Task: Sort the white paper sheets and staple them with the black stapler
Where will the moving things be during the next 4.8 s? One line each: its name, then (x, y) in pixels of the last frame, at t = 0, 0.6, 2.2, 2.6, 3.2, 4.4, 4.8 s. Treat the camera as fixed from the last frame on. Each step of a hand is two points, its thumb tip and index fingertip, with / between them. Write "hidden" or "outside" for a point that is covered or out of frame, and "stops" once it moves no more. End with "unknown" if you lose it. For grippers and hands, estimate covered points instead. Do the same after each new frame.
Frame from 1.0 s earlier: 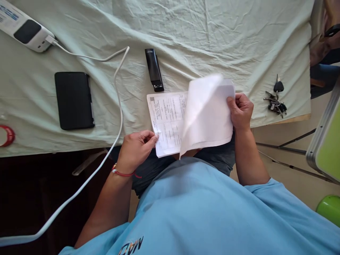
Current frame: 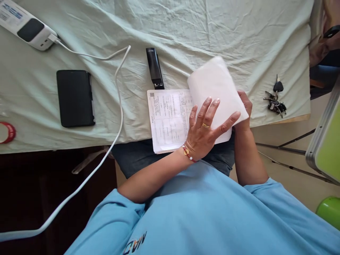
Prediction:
stack of white paper sheets: (193, 115) (190, 114) (188, 90) (190, 103) (193, 120) (197, 111) (196, 112)
left hand: (214, 125)/(238, 114) (154, 126)/(148, 124) (157, 105)/(146, 95) unknown

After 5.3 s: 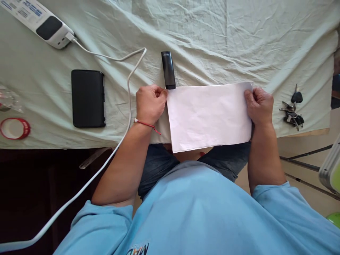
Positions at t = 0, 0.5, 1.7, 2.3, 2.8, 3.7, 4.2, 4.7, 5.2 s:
stack of white paper sheets: (209, 117) (211, 117) (206, 128) (205, 128) (200, 129) (207, 130) (200, 122) (201, 116) (203, 115)
left hand: (166, 90)/(166, 96) (170, 93)/(165, 78) (170, 100)/(163, 77) (170, 106)/(150, 82) (160, 119)/(149, 97) (140, 115)/(139, 102) (161, 111)/(155, 115) (159, 115)/(156, 112) (163, 115)/(160, 118)
right hand: (243, 88)/(251, 101) (246, 88)/(248, 98) (240, 98)/(241, 108) (240, 99)/(239, 107) (236, 99)/(236, 108) (250, 98)/(250, 110) (234, 104)/(235, 107) (241, 101)/(243, 111) (243, 101)/(247, 112)

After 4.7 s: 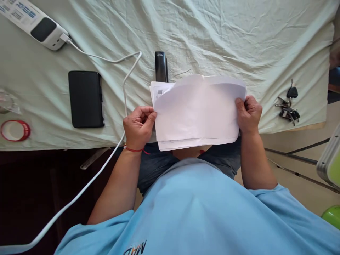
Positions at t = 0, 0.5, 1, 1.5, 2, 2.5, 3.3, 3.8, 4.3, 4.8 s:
left hand: (156, 114)/(154, 111) (160, 114)/(157, 117) (160, 115)/(156, 119) (151, 107)/(150, 121) (153, 106)/(153, 115) (157, 112)/(156, 110) (156, 112)/(146, 107) (156, 109)/(149, 104) (151, 112)/(157, 115) (157, 110)/(153, 117)
right hand: (236, 98)/(239, 107) (238, 98)/(243, 108) (239, 98)/(242, 109) (238, 100)/(238, 107) (239, 101)/(239, 100) (241, 103)/(241, 104) (244, 99)/(242, 102) (247, 99)/(243, 101) unknown

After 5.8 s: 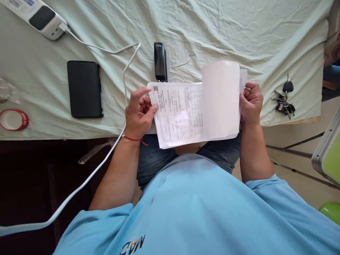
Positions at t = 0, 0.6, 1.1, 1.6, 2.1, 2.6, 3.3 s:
left hand: (160, 106)/(153, 93) (157, 105)/(162, 105) unknown
right hand: (236, 92)/(242, 87) (234, 97)/(238, 94) unknown

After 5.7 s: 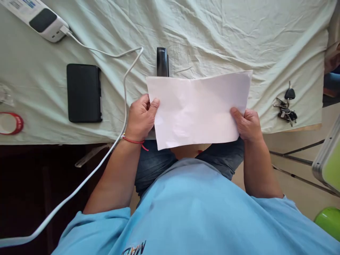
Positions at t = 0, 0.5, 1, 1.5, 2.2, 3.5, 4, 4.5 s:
stack of white paper sheets: (198, 112) (198, 119) (200, 114) (201, 113) (202, 123) (202, 120) (195, 107) (193, 109)
left hand: (162, 98)/(160, 105) (156, 95)/(155, 102) (156, 90)/(155, 97) (156, 93)/(155, 73) (159, 104)/(144, 79) (162, 110)/(155, 99) (153, 111)/(149, 118) (151, 111)/(150, 117)
right hand: (230, 107)/(228, 113) (228, 112)/(228, 119) (232, 104)/(239, 116) (236, 104)/(241, 116) (237, 110)/(239, 120) (240, 106)/(240, 114) (237, 101)/(238, 112) (233, 103)/(234, 111)

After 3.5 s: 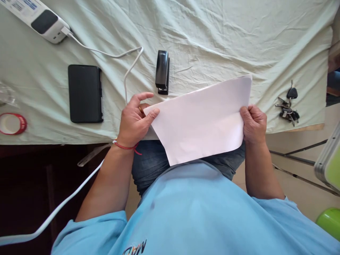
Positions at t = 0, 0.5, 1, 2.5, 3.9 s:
stack of white paper sheets: (203, 120) (196, 107) (194, 109) (199, 115) (203, 111)
left hand: (162, 111)/(155, 99) (154, 111)/(150, 118) (152, 111)/(150, 117) (148, 113)/(146, 116) (162, 127)/(148, 125)
right hand: (241, 106)/(241, 114) (238, 101)/(239, 112) (234, 103)/(235, 111) (233, 116)/(235, 118) (253, 101)/(248, 105)

